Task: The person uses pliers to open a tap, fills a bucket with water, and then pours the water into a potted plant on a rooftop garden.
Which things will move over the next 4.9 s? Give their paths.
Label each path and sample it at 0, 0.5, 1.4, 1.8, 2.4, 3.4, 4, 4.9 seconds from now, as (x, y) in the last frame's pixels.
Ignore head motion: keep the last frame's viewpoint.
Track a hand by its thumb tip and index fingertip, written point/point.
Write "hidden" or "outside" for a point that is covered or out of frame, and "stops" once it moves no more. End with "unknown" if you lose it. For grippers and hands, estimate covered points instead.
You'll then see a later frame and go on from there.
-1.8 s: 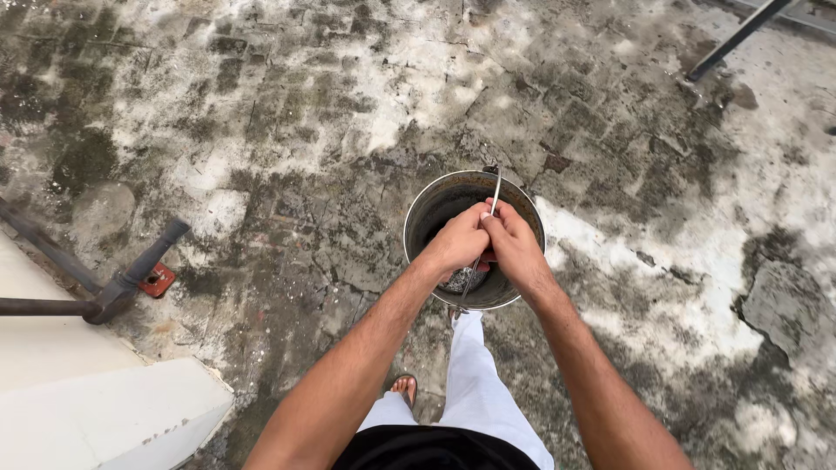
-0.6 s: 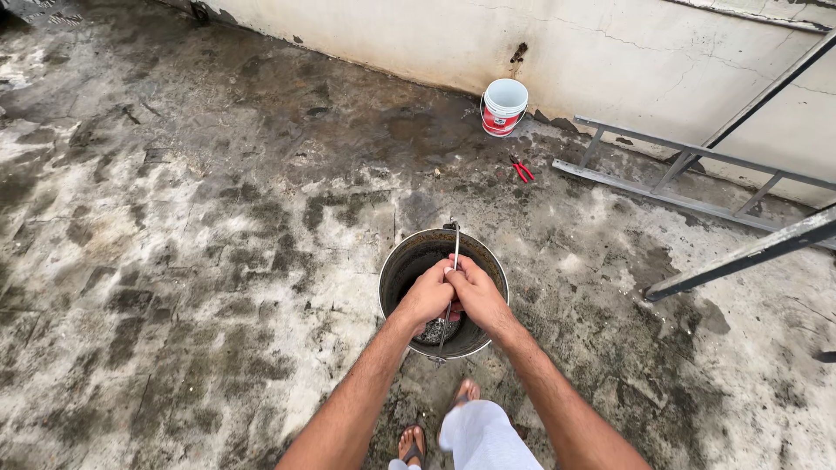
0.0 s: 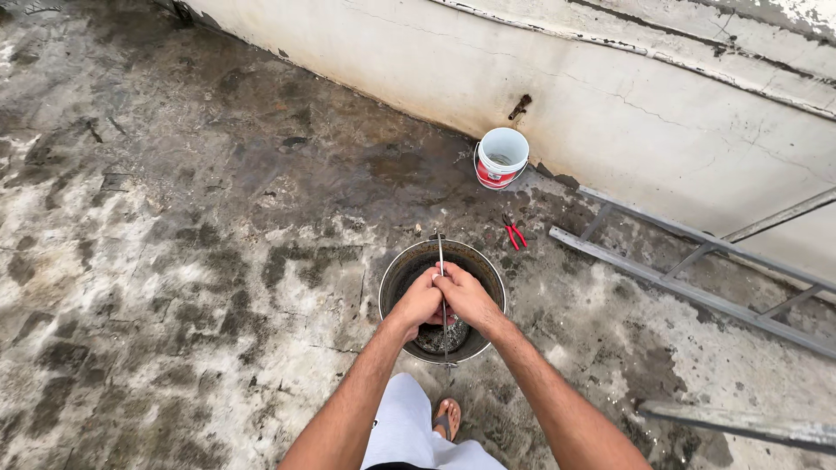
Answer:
metal bucket: (443, 300) (476, 189) (481, 167) (481, 170) stops
red-handled pliers: (513, 232) (513, 232) (513, 232) (513, 232) (513, 232) (513, 232) (517, 232) (537, 207)
left hand: (443, 291)/(454, 282) (479, 179)/(486, 178) (482, 165)/(487, 167) (482, 168)/(486, 172) (484, 166)/(485, 174) (472, 167)/(472, 164) (502, 150)/(506, 147) (501, 141)/(502, 139)
right hand: (437, 276)/(431, 269) (476, 170)/(470, 170) (483, 158)/(477, 165) (483, 156)/(480, 164) (486, 161)/(482, 171) (469, 202)/(470, 199) (520, 223)/(525, 222) (532, 196)/(538, 199)

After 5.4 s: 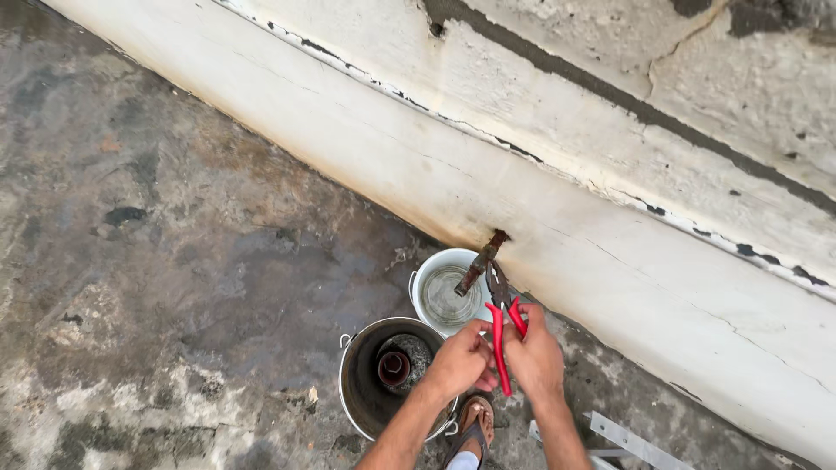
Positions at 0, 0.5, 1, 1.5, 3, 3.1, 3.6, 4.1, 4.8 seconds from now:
red-handled pliers: (504, 315) (505, 293) (509, 291) (528, 281) (511, 282) (510, 282) (523, 321) (505, 404) (477, 404)
left hand: (482, 347)/(493, 328) (503, 329)/(496, 323) (511, 332)/(498, 317) (542, 310)/(524, 298) (525, 316)/(511, 308) (522, 319)/(511, 313) (519, 365)/(503, 341) (451, 397)/(457, 385) (390, 346)/(388, 344)
right hand: (511, 325)/(522, 309) (504, 298)/(521, 289) (489, 301)/(513, 296) (513, 293)/(527, 275) (499, 299)/(520, 297) (498, 299)/(520, 296) (505, 326)/(519, 328) (495, 397)/(508, 395) (477, 398)/(490, 384)

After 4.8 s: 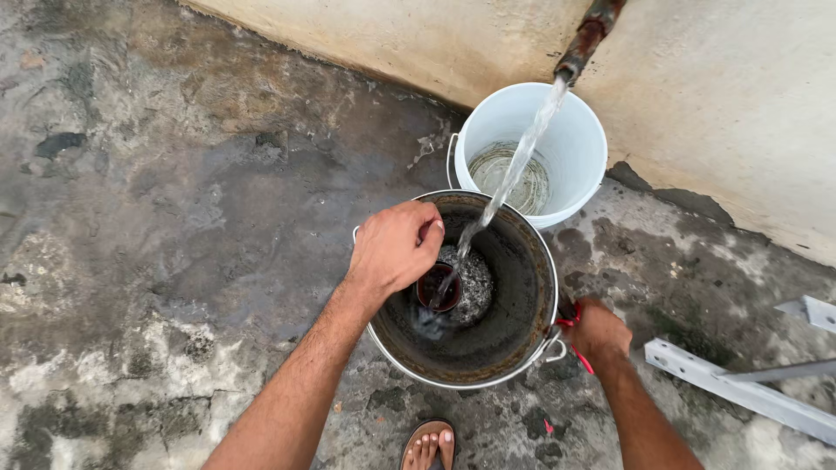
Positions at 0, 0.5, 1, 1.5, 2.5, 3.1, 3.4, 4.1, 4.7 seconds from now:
red-handled pliers: (572, 326) (565, 333) (560, 350) stops
left hand: (433, 231)/(429, 231) (430, 250)/(437, 242) (438, 247)/(444, 241) (435, 244)/(438, 236) (437, 257)/(427, 206) (430, 254)/(422, 204) stops
right hand: (562, 325)/(577, 305) (556, 318)/(574, 301) (570, 261)/(571, 250) (508, 222)/(505, 210) (499, 233)/(492, 204) stops

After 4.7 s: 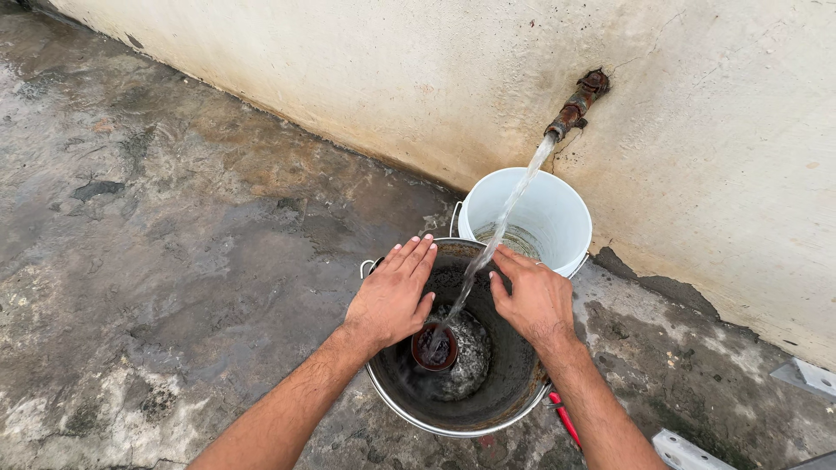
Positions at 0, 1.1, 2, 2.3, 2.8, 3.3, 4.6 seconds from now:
left hand: (430, 295)/(430, 246) (429, 296)/(430, 246) (427, 297)/(429, 246) (427, 297)/(430, 246) (428, 297)/(430, 248) (428, 299)/(432, 254) (428, 300)/(430, 274)

